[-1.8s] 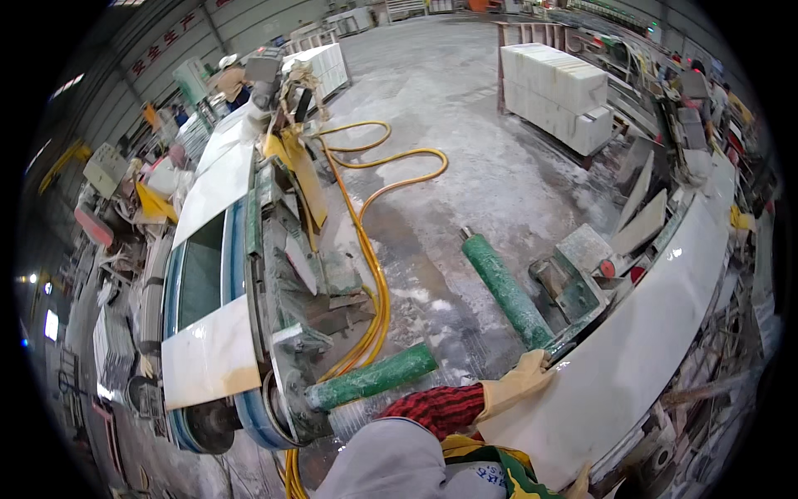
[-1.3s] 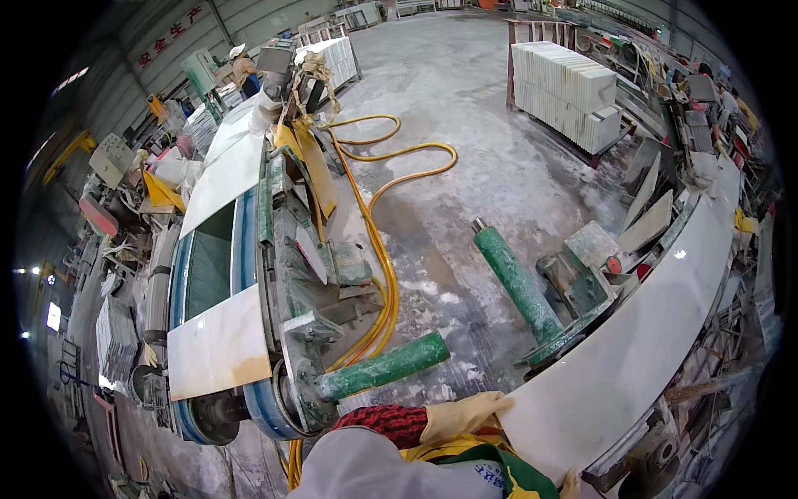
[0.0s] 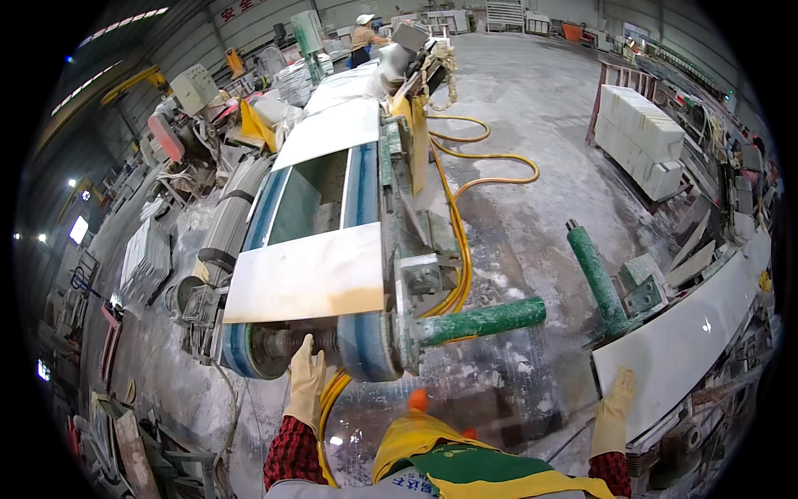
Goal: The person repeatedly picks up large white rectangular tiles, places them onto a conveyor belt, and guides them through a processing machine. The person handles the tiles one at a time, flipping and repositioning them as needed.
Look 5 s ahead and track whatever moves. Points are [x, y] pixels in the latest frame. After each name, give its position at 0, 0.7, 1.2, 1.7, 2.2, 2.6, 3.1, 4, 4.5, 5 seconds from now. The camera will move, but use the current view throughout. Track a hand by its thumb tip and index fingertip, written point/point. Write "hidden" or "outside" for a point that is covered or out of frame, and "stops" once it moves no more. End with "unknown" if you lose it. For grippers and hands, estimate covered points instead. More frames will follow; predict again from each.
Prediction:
white rectangular marble tile: [680, 349] [622, 319] stops
white marble tile with orange stain: [307, 277] [318, 283] [325, 288] [311, 292] [310, 294] [308, 294] [308, 295] [312, 301] [312, 306] [312, 308]
left hand: [321, 351]/[308, 335] [258, 310]/[251, 295] [257, 295]/[259, 281] [257, 293]/[253, 280] [259, 294]/[255, 281] [258, 296]/[254, 282] stops
right hand: [607, 398]/[624, 368] [430, 336]/[445, 313] [367, 301]/[378, 274] [362, 279]/[371, 256] [365, 276]/[368, 256] [363, 276]/[365, 256] [364, 277]/[365, 258] [368, 281]/[369, 262] stops

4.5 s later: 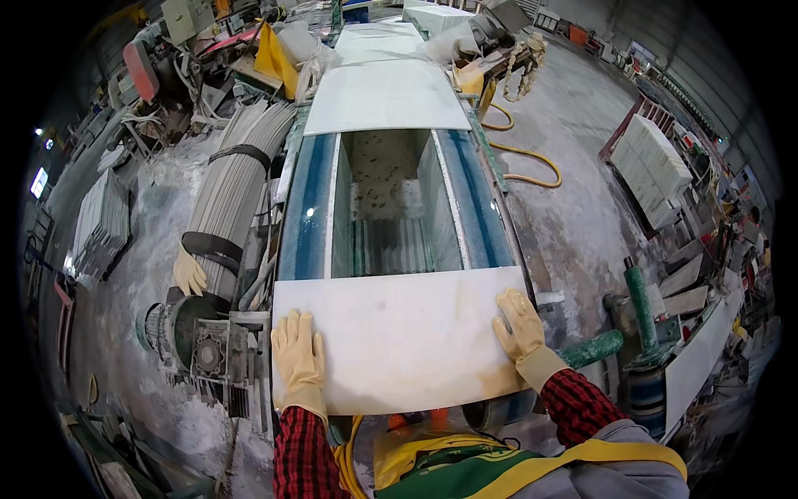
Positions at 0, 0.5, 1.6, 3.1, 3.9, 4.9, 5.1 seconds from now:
white marble tile with orange stain: [401, 343] [402, 346] [405, 350] [408, 357] [408, 360] [407, 364] [407, 367]
left hand: [317, 336]/[306, 316] [317, 338]/[306, 318] [315, 343]/[304, 323] [316, 351]/[304, 331] [316, 355]/[304, 335] [313, 361]/[303, 341] [311, 362]/[302, 342]
right hand: [499, 322]/[503, 298] [499, 324]/[503, 301] [505, 325]/[503, 306] [507, 332]/[506, 315] [507, 336]/[506, 319] [507, 341]/[507, 325] [508, 343]/[507, 327]

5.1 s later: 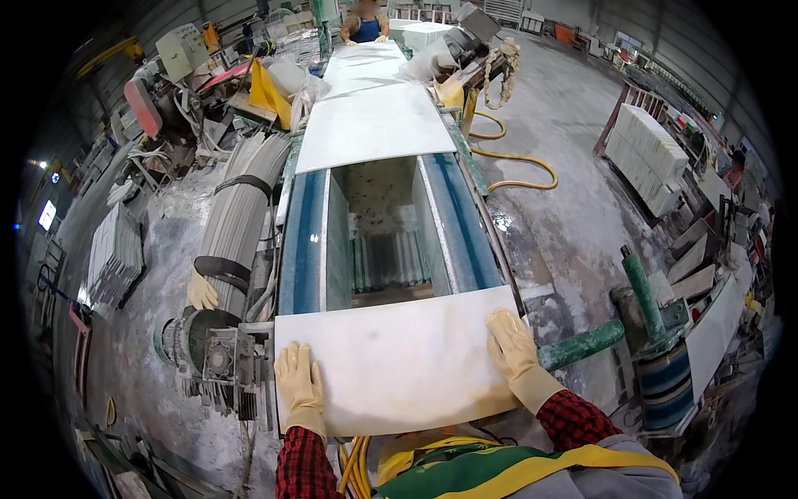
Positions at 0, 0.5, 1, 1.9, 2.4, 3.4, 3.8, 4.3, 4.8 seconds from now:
white marble tile with orange stain: [400, 364] [399, 367] [396, 371] [424, 365] [416, 370] [418, 377] [419, 371] [424, 374] [425, 375]
left hand: [314, 366]/[305, 347] [333, 373]/[325, 351] [386, 326]/[383, 305] [367, 307]/[351, 314] [372, 308]/[360, 316] [368, 306]/[355, 314] stops
right hand: [497, 337]/[493, 321] [507, 398]/[507, 380] [476, 432]/[476, 428] [434, 408]/[430, 406] [444, 421]/[436, 427] [440, 422]/[432, 428] [435, 417]/[433, 421] [436, 419]/[432, 420] [436, 423]/[431, 429]

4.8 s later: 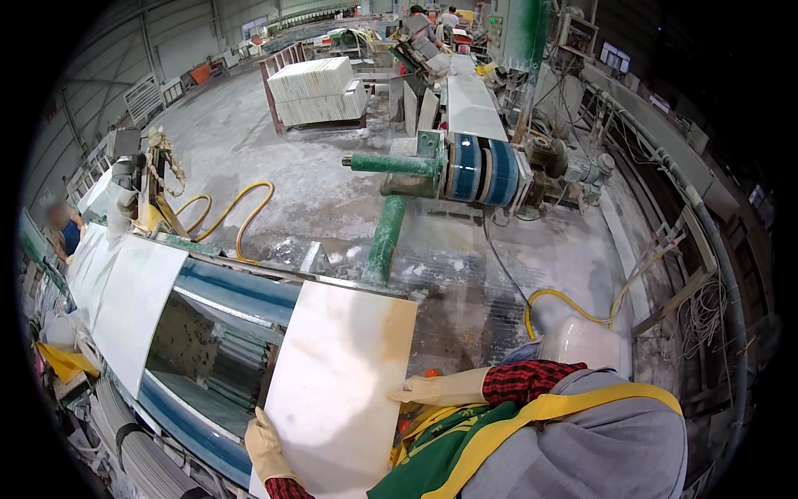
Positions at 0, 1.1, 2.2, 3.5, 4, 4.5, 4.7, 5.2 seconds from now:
white marble tile with orange stain: [337, 389] [344, 390] [364, 291] [483, 198] [482, 187] [481, 175] [482, 174] [481, 169]
left hand: [257, 408]/[261, 423] [261, 410]/[264, 425] [275, 330]/[265, 349] [446, 195]/[443, 210] [440, 206]/[446, 217] [443, 203]/[446, 216] stops
right hand: [386, 398]/[397, 405] [390, 399]/[398, 405] [421, 306]/[413, 312] [523, 217]/[519, 218] [518, 225]/[514, 232] [514, 211]/[511, 218] [513, 206]/[510, 213] [512, 200]/[509, 206]

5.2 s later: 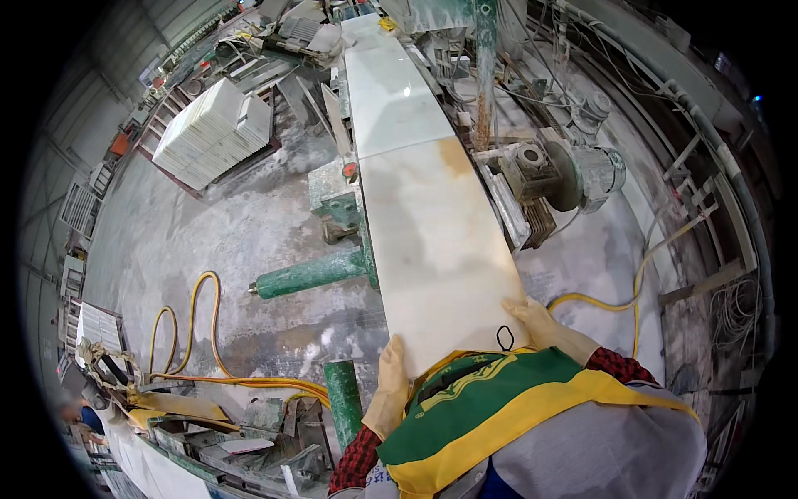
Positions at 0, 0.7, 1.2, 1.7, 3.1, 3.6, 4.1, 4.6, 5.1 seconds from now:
white marble tile with orange stain: [439, 247] [423, 212] [416, 201] [417, 201] [410, 253] [415, 262] [658, 302] [673, 289] [612, 270]
left hand: [394, 338]/[408, 334] [393, 330]/[407, 329] [403, 323]/[414, 322] [398, 317]/[409, 314] [431, 350]/[439, 353] [447, 352]/[450, 358] [416, 319]/[425, 321] [422, 322]/[437, 308] [417, 302]/[430, 293]
right hand: [504, 301]/[499, 298] [503, 299]/[499, 292] [508, 292]/[506, 290] [505, 303]/[500, 281] [491, 310]/[476, 310] [479, 326]/[466, 321] [446, 329]/[434, 326] [410, 338]/[403, 336] [435, 332]/[434, 327]

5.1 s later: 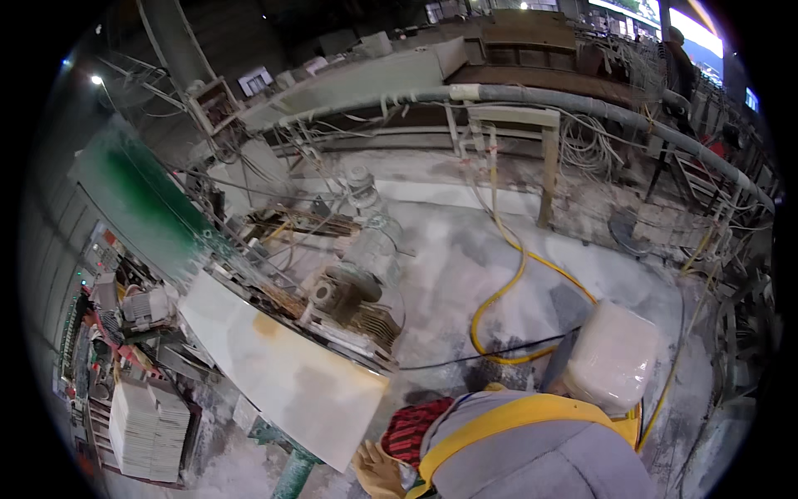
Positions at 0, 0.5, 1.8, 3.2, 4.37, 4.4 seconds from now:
white marble tile with orange stain: [312, 389] [248, 404] [253, 424] outside hidden hidden
left hand: [353, 450]/[358, 437] [360, 456]/[363, 447] [364, 464]/[373, 458] outside unknown
right hand: [385, 455]/[384, 452] [414, 452]/[415, 447] [371, 402]/[375, 413] outside outside outside

